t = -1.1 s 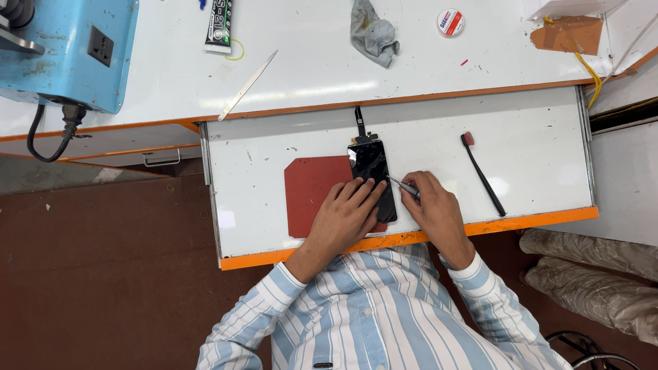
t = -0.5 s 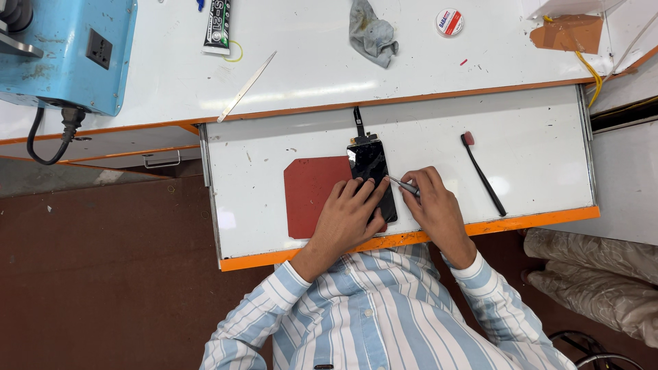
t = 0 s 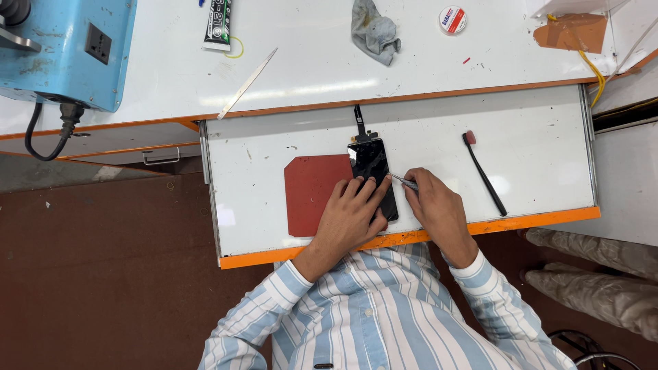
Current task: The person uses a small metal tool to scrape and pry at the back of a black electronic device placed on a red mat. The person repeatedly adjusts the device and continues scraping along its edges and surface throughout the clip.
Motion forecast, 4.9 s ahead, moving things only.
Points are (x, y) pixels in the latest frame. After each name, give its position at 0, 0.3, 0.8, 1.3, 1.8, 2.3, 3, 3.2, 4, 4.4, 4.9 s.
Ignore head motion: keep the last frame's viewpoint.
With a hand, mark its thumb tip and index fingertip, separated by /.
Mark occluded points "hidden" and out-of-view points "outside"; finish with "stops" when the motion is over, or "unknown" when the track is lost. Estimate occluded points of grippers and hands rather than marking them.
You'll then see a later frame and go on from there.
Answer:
small metal scraping tool: (408, 183) (408, 180) (407, 177) (405, 175) (404, 173) (398, 185) (393, 186) (395, 187) (398, 184) (401, 183) (401, 178)
left hand: (378, 212)/(385, 177) (379, 213)/(387, 179) (379, 213)/(388, 182) (398, 224)/(392, 183) (400, 224)/(396, 197) (376, 224)/(379, 202) (368, 223)/(372, 197) stops
right hand: (405, 188)/(411, 178) (405, 184)/(408, 173) (402, 182)/(406, 171) (403, 181)/(404, 170) (403, 178)/(404, 168) (395, 191)/(399, 181) (393, 190)/(394, 183) (393, 192)/(396, 184) (393, 192)/(396, 178) (398, 188)/(401, 177) (398, 181)/(401, 171)

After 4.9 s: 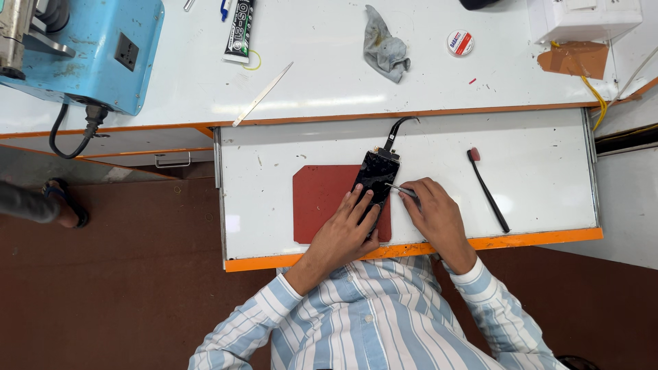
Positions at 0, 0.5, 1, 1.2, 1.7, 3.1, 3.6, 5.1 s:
black phone screen with flex cable: (370, 189) (364, 185) (363, 182) (363, 181) (363, 180) (358, 181) stops
left hand: (374, 232)/(375, 208) (359, 228)/(366, 202) (370, 205)/(361, 176) (368, 203)/(358, 177) (367, 203)/(356, 183) (361, 201)/(375, 180) stops
right hand: (402, 195)/(405, 185) (411, 190)/(410, 180) (397, 200)/(399, 189) (396, 199)/(397, 188) (395, 196)/(395, 194) (396, 189)/(396, 186) (395, 187)/(402, 176) (394, 186)/(395, 179)

